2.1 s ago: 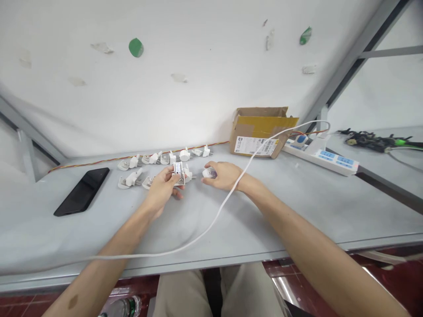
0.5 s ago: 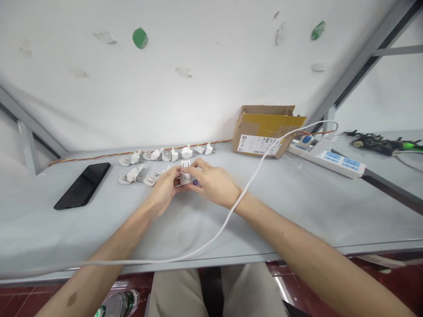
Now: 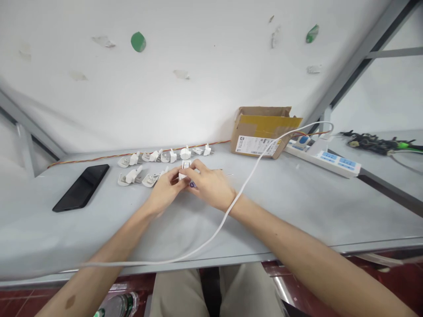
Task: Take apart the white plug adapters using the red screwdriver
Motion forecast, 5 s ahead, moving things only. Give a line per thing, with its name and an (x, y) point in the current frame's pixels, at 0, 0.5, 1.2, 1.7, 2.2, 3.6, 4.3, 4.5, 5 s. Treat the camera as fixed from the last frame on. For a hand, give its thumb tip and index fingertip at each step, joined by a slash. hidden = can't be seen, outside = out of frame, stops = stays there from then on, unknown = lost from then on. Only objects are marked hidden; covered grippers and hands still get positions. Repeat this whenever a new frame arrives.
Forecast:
white plug cover: (183, 176) (181, 177) (177, 174) (178, 176) (173, 178) hidden hidden hidden hidden
red screwdriver: (192, 185) (194, 185) (193, 187) (194, 187) (189, 197) (201, 177) stops
left hand: (190, 179)/(194, 173) (187, 178)/(194, 170) (189, 177)/(192, 171) (190, 176)/(193, 170) (190, 182)/(185, 164) (185, 180)/(179, 172) (182, 178)/(178, 172) (182, 179)/(179, 172) (182, 182)/(181, 174)
right hand: (188, 186)/(183, 173) (184, 187)/(180, 171) (189, 182)/(179, 171) (190, 183)/(179, 172) (183, 188)/(174, 181) (187, 177)/(189, 174) (186, 177)/(186, 174) (187, 175)/(188, 174) (185, 175)/(190, 177)

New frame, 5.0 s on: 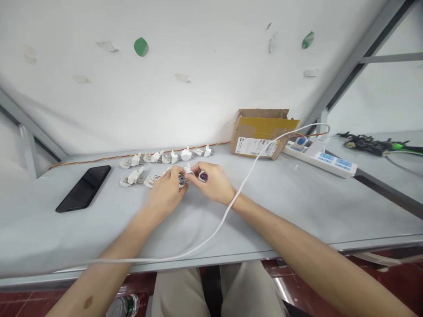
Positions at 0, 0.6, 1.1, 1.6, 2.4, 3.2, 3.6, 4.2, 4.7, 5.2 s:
white plug adapter: (184, 176) (180, 172) (174, 172) (179, 173) (183, 178) (182, 177) (181, 178) (180, 178) (180, 177) (172, 168)
red screwdriver: (203, 176) (223, 154) (224, 151) (225, 150) (212, 151) (211, 152) (211, 151) (209, 154) (207, 154) (198, 162)
left hand: (184, 182)/(183, 175) (186, 174)/(177, 166) (182, 170)/(173, 167) (187, 171)/(176, 170) (183, 170)/(190, 175) (181, 168)/(190, 172) (182, 168)/(190, 173) (181, 168)/(190, 175) (179, 167)/(187, 171) (174, 163)/(177, 165)
right hand: (187, 175)/(191, 177) (220, 144)/(217, 145) (224, 142)/(222, 142) (224, 142)/(223, 142) (220, 141)/(213, 139) (219, 142)/(212, 139) (220, 141)/(212, 138) (218, 144)/(209, 141) (214, 146)/(209, 142) (205, 164)/(198, 151)

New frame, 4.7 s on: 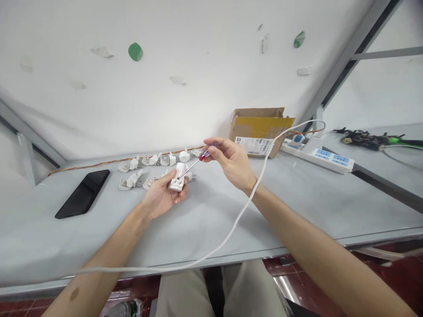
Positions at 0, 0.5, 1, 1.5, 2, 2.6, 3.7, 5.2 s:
white plug adapter: (178, 179) (170, 170) (161, 167) (159, 166) (158, 168) (162, 170) stops
red screwdriver: (204, 155) (195, 164) (193, 165) (193, 165) (194, 167) (194, 169) stops
left hand: (177, 169)/(186, 173) (171, 165)/(175, 167) (165, 163)/(162, 165) (163, 164)/(158, 164) (165, 165)/(157, 163) (170, 169)/(161, 163) stops
right hand: (210, 147)/(205, 143) (201, 165)/(194, 152) (196, 163)/(196, 163) (196, 165)/(196, 164) (194, 169)/(194, 165) (196, 166)/(197, 171) (193, 171)/(195, 168) (192, 176)/(195, 169)

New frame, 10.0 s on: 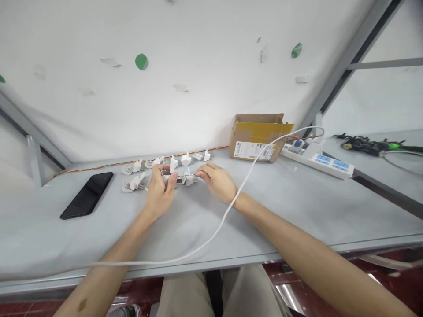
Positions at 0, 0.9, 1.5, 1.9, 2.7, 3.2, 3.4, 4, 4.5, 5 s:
left hand: (175, 174)/(168, 169) (172, 172)/(166, 169) (173, 173)/(166, 168) (175, 173)/(166, 168) (162, 171)/(165, 170) stops
right hand: (197, 171)/(197, 177) (197, 173)/(197, 176) (198, 172)/(196, 175) (197, 175)/(197, 175) (194, 174)/(194, 175) (194, 176)/(194, 180) (191, 179)/(194, 178) (191, 179)/(194, 179) (194, 176)/(193, 181) (195, 177)/(194, 179)

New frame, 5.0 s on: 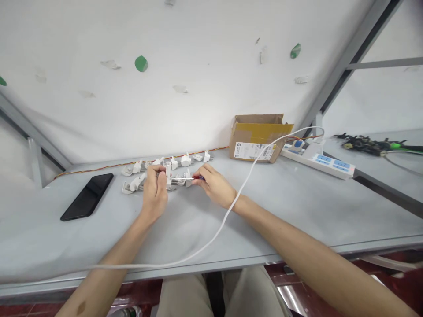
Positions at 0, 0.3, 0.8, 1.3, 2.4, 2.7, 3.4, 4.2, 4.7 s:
white plug adapter: (168, 174) (168, 174) (170, 176) (169, 175) (196, 168) (216, 174) (218, 176) stops
red screwdriver: (196, 178) (197, 180) (198, 177) (195, 177) (222, 148) (228, 148) (228, 151) (210, 152) (217, 152)
left hand: (162, 172)/(165, 172) (163, 173)/(165, 172) (164, 173)/(167, 172) (164, 172)/(166, 172) (203, 167)/(197, 166) (221, 169)/(216, 171) (188, 158)/(187, 160) (181, 162)/(183, 163) (185, 162)/(187, 164)
right hand: (194, 178)/(194, 180) (192, 183)/(194, 177) (192, 179)/(195, 178) (194, 176)/(195, 182) (227, 145)/(219, 153) (231, 145)/(224, 151) (227, 151)/(225, 151) (204, 160)/(204, 151) (211, 160)/(211, 150)

